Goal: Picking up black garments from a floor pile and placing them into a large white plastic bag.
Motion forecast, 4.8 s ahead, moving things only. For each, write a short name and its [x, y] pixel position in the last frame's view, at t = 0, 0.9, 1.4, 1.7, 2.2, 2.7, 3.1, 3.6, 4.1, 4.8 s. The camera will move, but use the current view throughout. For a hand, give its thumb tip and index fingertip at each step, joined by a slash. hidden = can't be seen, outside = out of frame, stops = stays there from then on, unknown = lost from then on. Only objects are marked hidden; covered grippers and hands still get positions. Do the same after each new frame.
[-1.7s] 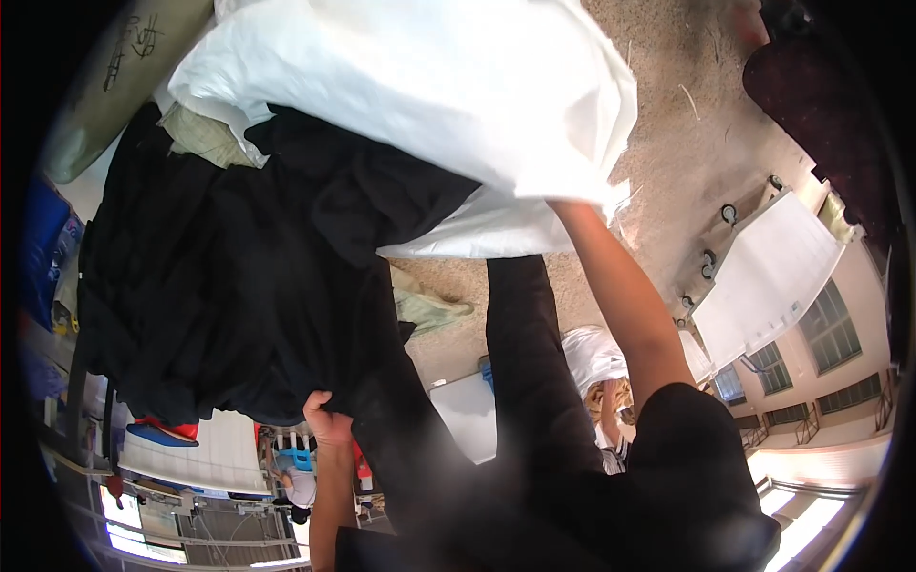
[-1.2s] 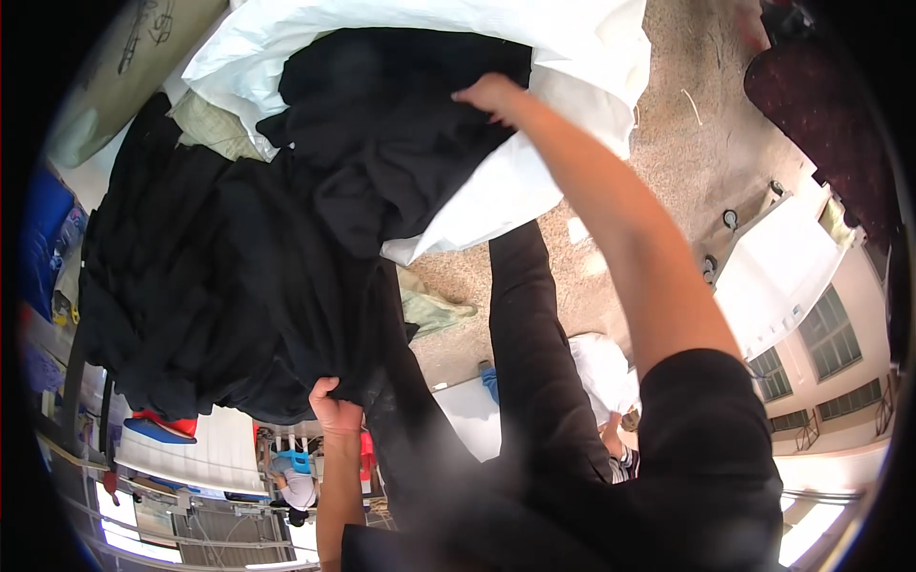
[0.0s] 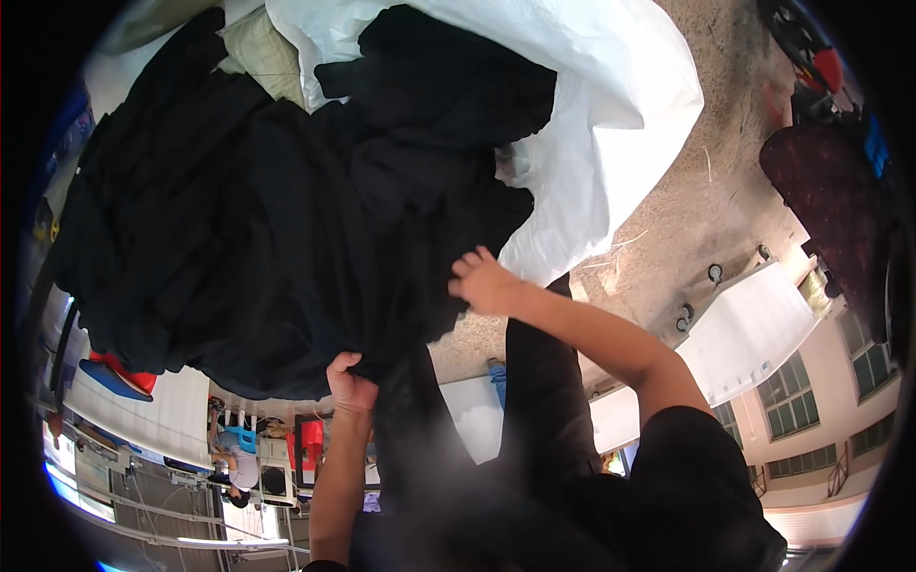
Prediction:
bunch of black garments: [315, 236] [319, 235] [313, 242] [285, 298] [357, 534] outside [255, 461] hidden hidden hidden
bunch of black garments: [437, 214] [445, 194] [452, 197] [426, 240] outside outside outside [170, 465] hidden hidden
bunch of black garments: hidden hidden hidden hidden hidden hidden hidden hidden [360, 185] [418, 145]
left hand: [355, 360]/[366, 333] [360, 357]/[373, 332] [349, 354]/[357, 324] [324, 398]/[331, 361] [426, 563]/[390, 541] outside [243, 476]/[246, 473] [390, 407]/[392, 399] [342, 350]/[338, 342] [443, 254]/[442, 250]
right hand: [472, 304]/[463, 291] [452, 263]/[459, 250] [506, 226]/[531, 226] [479, 324]/[512, 319] outside outside outside [219, 475]/[211, 465] [421, 201]/[422, 193] [438, 139]/[425, 126]

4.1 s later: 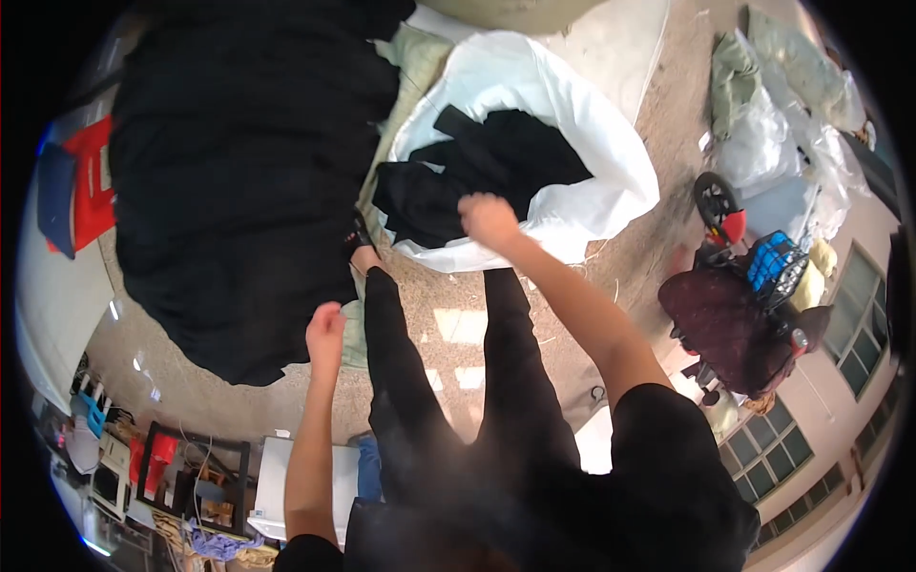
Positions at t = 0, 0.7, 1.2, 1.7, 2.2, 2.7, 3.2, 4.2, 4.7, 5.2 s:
large white plastic bag: [572, 157] [572, 157] [572, 157] [572, 157] [572, 157] [572, 157] [572, 157] [572, 157] [600, 196] [666, 179]
bunch of black garments: [437, 193] [457, 197] [462, 202] [438, 223] [449, 244] [428, 284] [457, 244] [395, 270] [504, 235] [473, 227]
left hand: [341, 315]/[340, 306] [430, 285]/[429, 282] [414, 219]/[390, 213] [357, 330]/[359, 311] [445, 354]/[445, 336] [399, 444]/[391, 429] [423, 330]/[415, 321] [336, 391]/[333, 358] [464, 288]/[470, 261] [489, 258]/[495, 248]
right hand: [473, 225]/[475, 220] [475, 199]/[472, 187] [541, 235]/[539, 235] [514, 217]/[528, 203] [484, 232]/[492, 242] [459, 281]/[438, 257] [454, 318]/[462, 311] [502, 220]/[503, 213] [725, 206]/[725, 204] [570, 55]/[563, 58]

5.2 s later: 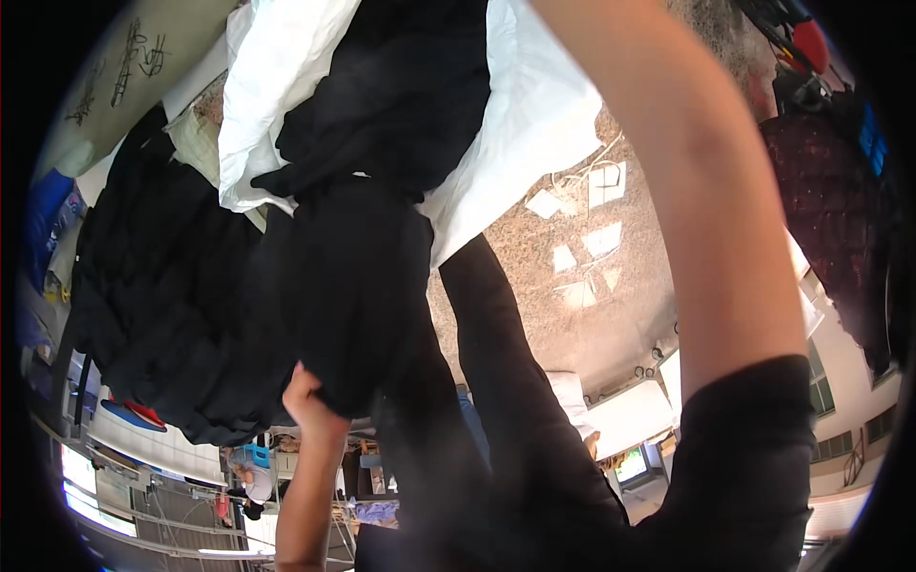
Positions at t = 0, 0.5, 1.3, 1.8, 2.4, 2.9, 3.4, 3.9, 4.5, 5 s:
bunch of black garments: [351, 286] [386, 252] [352, 299] [356, 275] [387, 208] [348, 288] [334, 269] [342, 266] [342, 202] [336, 204]
left hand: [317, 380]/[321, 365] [342, 331]/[348, 321] [335, 406]/[343, 372] [352, 341]/[340, 310] [333, 315]/[345, 312] [293, 477]/[305, 443] [320, 416]/[327, 388] [344, 381]/[331, 353] [346, 356]/[330, 324] [316, 284]/[338, 272]
right hand: outside outside [546, 111]/[506, 109] [386, 222]/[398, 174] [352, 356]/[343, 335] [579, 158]/[592, 122] [509, 165]/[517, 134] [327, 180]/[312, 152] [312, 262]/[322, 252] [329, 294]/[320, 279]

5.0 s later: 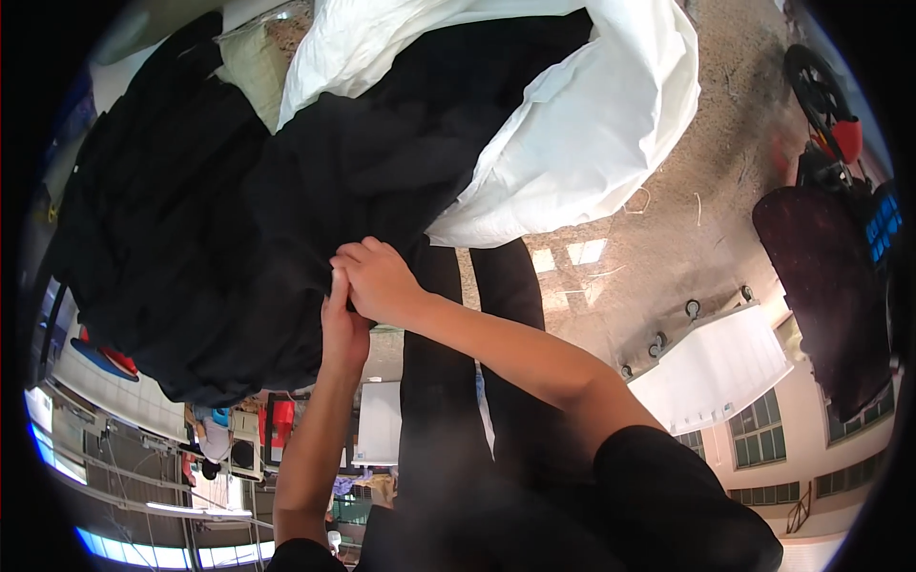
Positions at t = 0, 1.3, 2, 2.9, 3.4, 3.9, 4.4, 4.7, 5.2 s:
bunch of black garments: [358, 186] [357, 214] [365, 210] [348, 212] [356, 209] [348, 211] [348, 211] [348, 195] [300, 230]
bundle of black garments: [479, 57] [479, 57] [487, 77] [392, 58] [382, 45] [352, 57] [340, 61] [395, 16] [249, 208]
left hand: [332, 270]/[353, 259] [362, 321]/[345, 300] [370, 328]/[354, 310] [372, 308]/[353, 288] [369, 308]/[352, 287] [365, 306]/[349, 287] [365, 305]/[350, 287] [366, 295]/[351, 276] [359, 293]/[339, 284]
right hand: [348, 281]/[339, 264] [475, 123]/[467, 114] [510, 115]/[523, 97] [468, 77]/[486, 86] outside [422, 53]/[453, 22] outside outside [316, 316]/[337, 250]

